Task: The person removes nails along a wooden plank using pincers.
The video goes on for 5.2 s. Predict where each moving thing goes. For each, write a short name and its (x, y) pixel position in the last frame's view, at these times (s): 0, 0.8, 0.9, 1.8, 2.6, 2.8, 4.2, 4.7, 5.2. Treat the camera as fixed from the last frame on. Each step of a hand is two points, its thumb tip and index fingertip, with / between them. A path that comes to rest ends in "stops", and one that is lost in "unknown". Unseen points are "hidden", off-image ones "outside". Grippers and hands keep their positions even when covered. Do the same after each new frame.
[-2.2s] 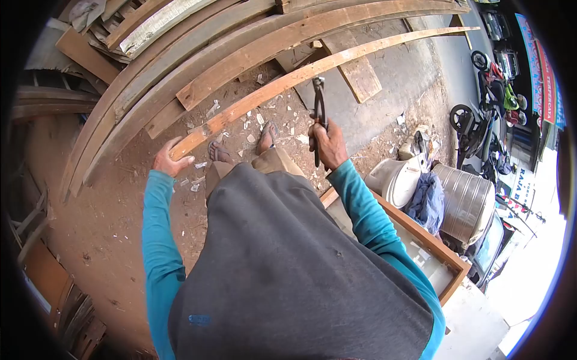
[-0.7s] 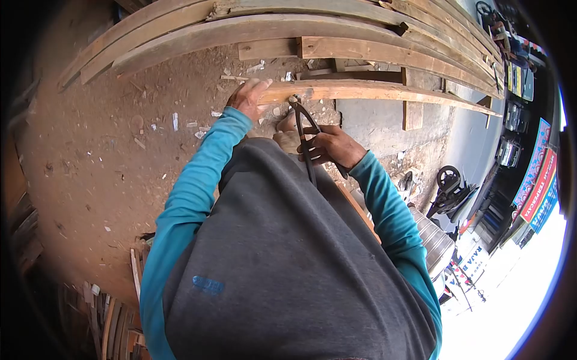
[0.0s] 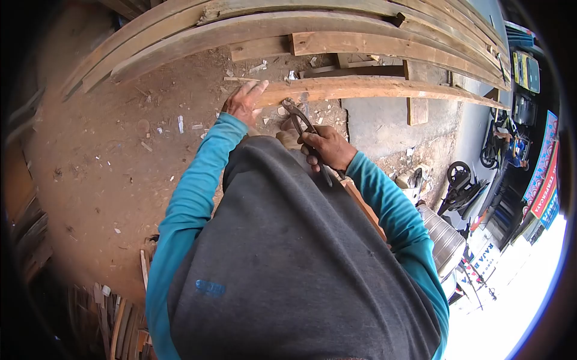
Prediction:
long wooden plank: (374, 86) (387, 83) (387, 83) (342, 87) (343, 78) (355, 76) (434, 87) (438, 90) (446, 97)
dark metal pincers: (305, 133) (426, 129) (400, 126) (268, 133) (270, 117) (280, 110) (426, 107) (425, 113) (425, 113)
left hand: (258, 106)/(265, 82) (264, 90)/(251, 76) (268, 96)/(254, 79) (255, 104)/(255, 85) (259, 103)/(258, 84) (262, 101)/(256, 80) (272, 98)/(273, 70) (277, 96)/(285, 72) (283, 104)/(303, 78)
right hand: (306, 133)/(305, 140) (427, 137)/(423, 119) (407, 138)/(399, 118) (267, 140)/(269, 141) (276, 134)/(284, 137) (288, 127)/(294, 125) (417, 113)/(426, 113) (416, 105)/(420, 106) (406, 83)/(401, 89)

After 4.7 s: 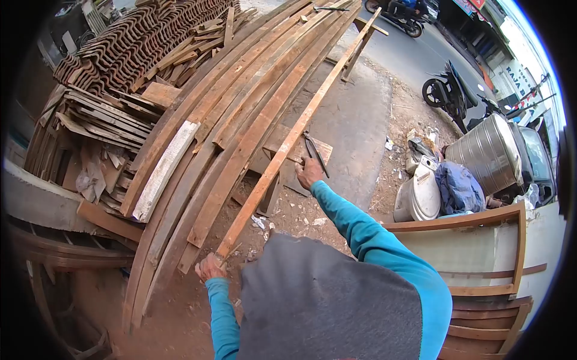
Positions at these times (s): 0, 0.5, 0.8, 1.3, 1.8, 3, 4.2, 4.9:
long wooden plank: (299, 127) (298, 132) (295, 129) (293, 129) (295, 129) (314, 119) (346, 70) (350, 63)
dark metal pincers: (314, 152) (314, 152) (314, 152) (314, 152) (313, 150) (367, 150) (382, 85) (380, 62)
left hand: (224, 268)/(211, 255) (227, 271)/(216, 252) (225, 269)/(214, 257) (226, 261)/(212, 259) (228, 257)/(212, 248) (266, 232)/(251, 215) (345, 82)/(327, 81) (334, 98)/(326, 92)
right hand: (296, 165)/(303, 158) (269, 169)/(279, 170) (268, 167)/(274, 170) (264, 168)/(273, 177) (309, 162)/(321, 152) (369, 153)/(364, 153) (386, 87)/(381, 87) (383, 63)/(379, 64)

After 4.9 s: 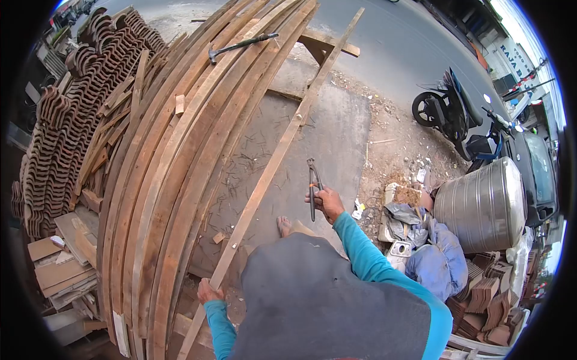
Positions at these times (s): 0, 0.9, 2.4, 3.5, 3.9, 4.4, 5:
long wooden plank: (267, 177) (264, 196) (263, 201) (268, 195) (260, 201) (248, 218) (221, 266)
dark metal pincers: (314, 185) (325, 149) (328, 124) (326, 125) (321, 127) (296, 186) (262, 200)
right hand: (317, 195)/(313, 187) (332, 152)/(325, 150) (337, 137)/(333, 132) (341, 126)/(335, 118) (332, 136)/(328, 128) (303, 189)/(291, 183) (271, 214)/(259, 197)

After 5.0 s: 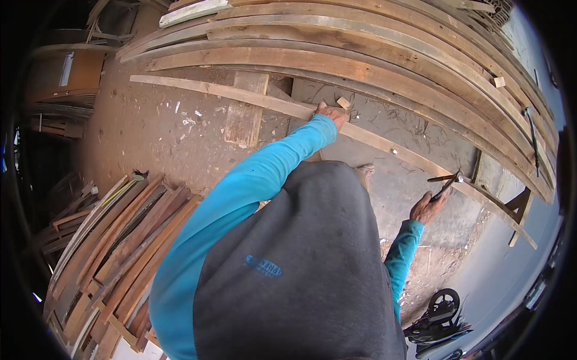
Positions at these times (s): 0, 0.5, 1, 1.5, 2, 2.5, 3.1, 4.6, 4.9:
long wooden plank: (361, 134) (371, 141) (364, 139) (363, 138) (366, 139) (377, 144) (401, 150) (395, 159) (394, 157)
dark metal pincers: (444, 186) (412, 195) (383, 191) (387, 191) (382, 188) (396, 191) (427, 206) (411, 207) (414, 209)
left hand: (334, 129)/(339, 123) (333, 130)/(344, 121) (335, 134)/(348, 120) (333, 132)/(350, 121) (335, 131)/(350, 121) (330, 133)/(350, 122) (338, 136)/(349, 118) (338, 152)/(341, 125) (337, 151)/(341, 125)
right hand: (430, 195)/(448, 184) (412, 201)/(420, 181) (382, 202)/(385, 188) (386, 201)/(395, 189) (381, 195)/(378, 183) (394, 197)/(394, 204) (426, 210)/(422, 207) (410, 212)/(409, 206) (414, 213)/(412, 215)

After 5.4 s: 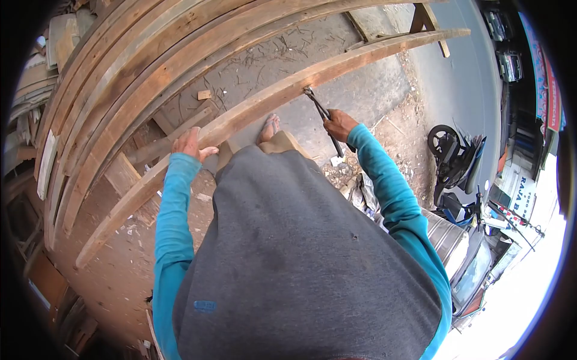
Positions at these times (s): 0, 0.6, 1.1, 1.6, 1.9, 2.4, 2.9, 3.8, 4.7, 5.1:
long wooden plank: (260, 103) (254, 112) (256, 111) (264, 107) (267, 105) (269, 112) (268, 105) (258, 110) (262, 109) (262, 105)
dark metal pincers: (324, 115) (327, 108) (318, 124) (326, 123) (328, 118) (341, 115) (319, 124) (321, 115) (334, 120) (323, 121)
left hand: (215, 151)/(196, 130) (217, 152)/(201, 140) (216, 152)/(200, 140) (215, 153)/(200, 138) (215, 153)/(201, 138) (213, 153)/(203, 141) (213, 154)/(201, 139) stops
right hand: (326, 122)/(329, 121) (333, 117)/(336, 114) (324, 129)/(312, 127) (334, 117)/(313, 122) (334, 114)/(314, 119) (340, 112)/(331, 120) (323, 129)/(318, 130) (322, 121)/(321, 109) (335, 121)/(333, 124) (323, 124)/(323, 121)

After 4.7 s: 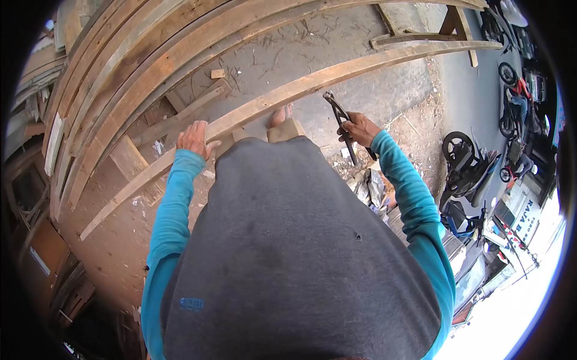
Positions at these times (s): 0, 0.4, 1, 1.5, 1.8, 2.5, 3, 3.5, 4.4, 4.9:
long wooden plank: (269, 102) (269, 98) (262, 101) (276, 105) (289, 108) (277, 99) (276, 95) (276, 95) (260, 100) (263, 97)
dark metal pincers: (343, 122) (332, 121) (337, 116) (338, 126) (347, 143) (355, 101) (330, 118) (331, 110) (302, 113) (307, 115)
left hand: (217, 143)/(204, 129) (216, 144)/(202, 128) (216, 143)/(202, 129) (216, 145)/(211, 128) (216, 153)/(216, 130) (222, 137)/(205, 123) (220, 132)/(204, 120) (222, 132)/(204, 120) stops
right hand: (345, 124)/(342, 126) (332, 125)/(332, 121) (335, 113)/(333, 119) (344, 130)/(341, 131) (347, 149)/(344, 147) (358, 107)/(348, 110) (342, 125)/(329, 116) (334, 112)/(319, 112) (299, 116)/(292, 115) (302, 117)/(294, 119)

